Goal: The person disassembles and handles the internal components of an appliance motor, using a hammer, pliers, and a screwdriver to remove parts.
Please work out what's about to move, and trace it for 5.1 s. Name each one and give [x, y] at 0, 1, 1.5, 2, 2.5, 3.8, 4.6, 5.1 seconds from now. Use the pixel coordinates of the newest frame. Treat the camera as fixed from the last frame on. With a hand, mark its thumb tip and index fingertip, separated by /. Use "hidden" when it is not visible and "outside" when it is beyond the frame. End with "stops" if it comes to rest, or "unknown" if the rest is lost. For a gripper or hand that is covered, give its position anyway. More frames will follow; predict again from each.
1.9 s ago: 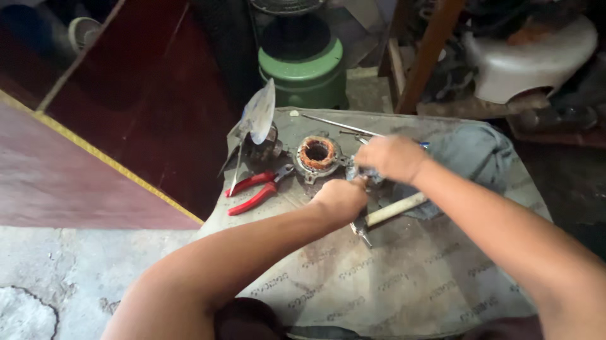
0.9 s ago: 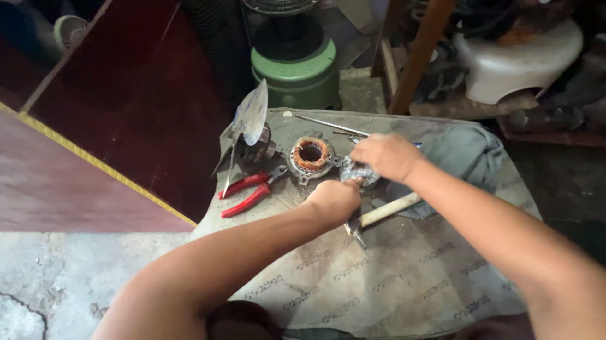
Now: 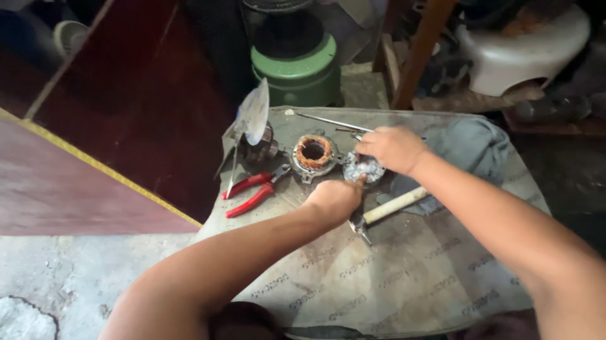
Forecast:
folded sandpaper strip: [359, 157] [361, 172] [360, 175] [367, 178] [387, 164] [365, 145] [354, 155] [351, 154]
left hand: [350, 194]/[357, 179] [354, 193]/[363, 176] [352, 194]/[355, 186] [355, 197]/[361, 188] [339, 209]/[355, 169] [349, 205]/[359, 174] stops
right hand: [367, 160]/[355, 159] [365, 158]/[357, 159] [361, 162]/[352, 163] [371, 165]/[356, 165] [382, 153]/[386, 161] [370, 147]/[362, 147] [363, 149]/[353, 148] [363, 145]/[359, 143]

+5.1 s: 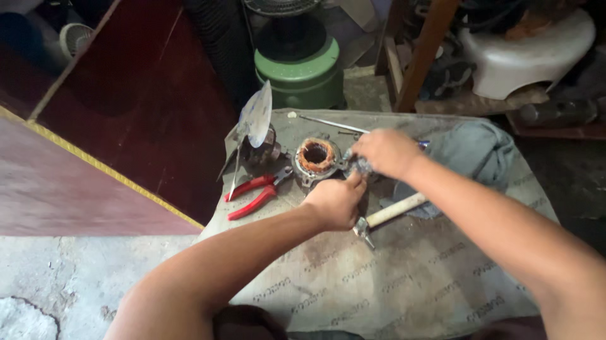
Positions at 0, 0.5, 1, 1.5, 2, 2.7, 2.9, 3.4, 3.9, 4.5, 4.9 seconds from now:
folded sandpaper strip: [353, 159] [354, 162] [367, 151] [364, 147] [355, 148] [361, 164] [358, 158] [350, 143] [365, 161] [368, 171] [371, 172]
right hand: [365, 149]/[361, 148] [373, 157]/[361, 153] [377, 151]/[372, 148] [372, 150]/[366, 148] [367, 149]/[365, 146] [353, 152]/[356, 149] [347, 147]/[349, 147] [360, 146]/[358, 142] [361, 146]/[365, 142] [369, 156]/[373, 164] [369, 156]/[372, 159]

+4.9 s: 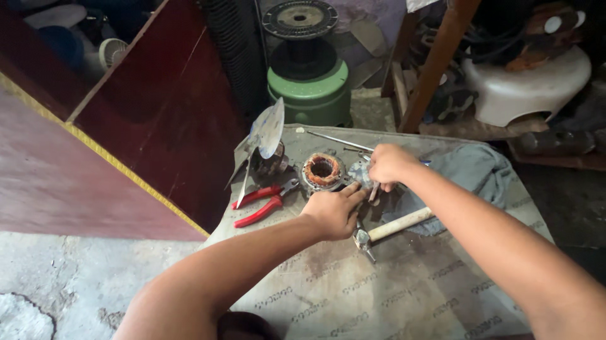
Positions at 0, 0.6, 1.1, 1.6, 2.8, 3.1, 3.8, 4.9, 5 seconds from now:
folded sandpaper strip: [375, 188] [386, 194] [383, 178] [376, 175] [371, 174] [370, 168] hidden [378, 175] [381, 174]
left hand: [353, 215]/[364, 190] [354, 217]/[363, 185] [358, 215]/[365, 185] [362, 215]/[364, 185] [362, 219]/[361, 188] [364, 223]/[363, 184] stops
right hand: [375, 172]/[377, 176] [378, 185]/[380, 184] [374, 168]/[378, 171] [370, 166]/[371, 164] [370, 164]/[371, 160] [370, 168]/[371, 165] [369, 170]/[367, 165] [377, 180]/[375, 174] [380, 173]/[377, 169]

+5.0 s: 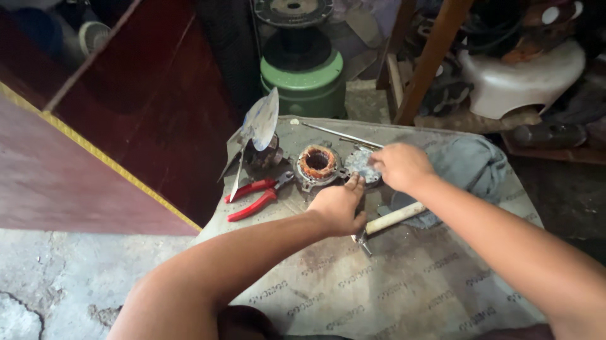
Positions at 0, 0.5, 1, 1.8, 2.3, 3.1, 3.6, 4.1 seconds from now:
folded sandpaper strip: [376, 165] [373, 164] [385, 192] [369, 158] [372, 163] hidden hidden hidden

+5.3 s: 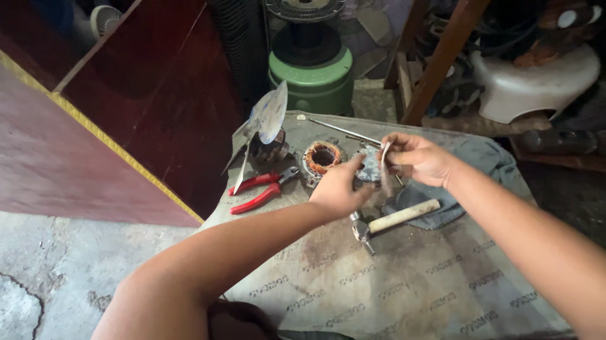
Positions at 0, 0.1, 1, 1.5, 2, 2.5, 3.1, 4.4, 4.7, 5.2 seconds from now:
folded sandpaper strip: [384, 167] [381, 171] [368, 147] [379, 163] hidden hidden hidden hidden hidden hidden
left hand: [372, 189]/[363, 154] [372, 173]/[368, 153] [364, 159]/[356, 157] [364, 206]/[364, 178] [360, 202]/[362, 173] [360, 206]/[361, 173] [362, 207]/[361, 173] [362, 211]/[355, 194] [363, 209]/[360, 177] [363, 216]/[353, 198]
right hand: [391, 155]/[385, 145] [388, 158]/[382, 148] [375, 153]/[371, 146] [380, 170]/[370, 159] [379, 175]/[371, 151] [377, 179]/[372, 154] [377, 188]/[377, 157] [374, 201]/[374, 151] [377, 199]/[372, 148] [371, 206]/[372, 143]

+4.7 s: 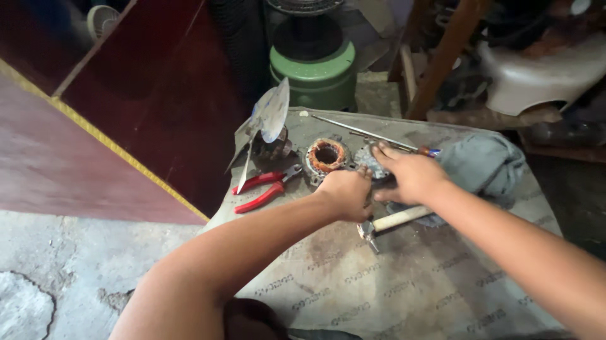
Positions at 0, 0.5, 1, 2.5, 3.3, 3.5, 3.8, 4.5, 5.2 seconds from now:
folded sandpaper strip: hidden hidden hidden [401, 130] [387, 157] [385, 155] [390, 162] [389, 154] [400, 163]
left hand: [368, 207]/[364, 174] [368, 214]/[358, 195] [369, 211]/[361, 182] [371, 208]/[371, 169] [370, 210]/[374, 173] [371, 212]/[373, 174] [371, 214]/[373, 173] [372, 214]/[374, 170] [376, 179]/[376, 144]
right hand: [381, 196]/[376, 144] [376, 203]/[376, 139] [382, 205]/[384, 146] [398, 135]/[395, 130] [393, 172]/[387, 163] [392, 175]/[377, 162] [405, 191]/[381, 165] [408, 185]/[378, 156] [395, 168]/[388, 154]

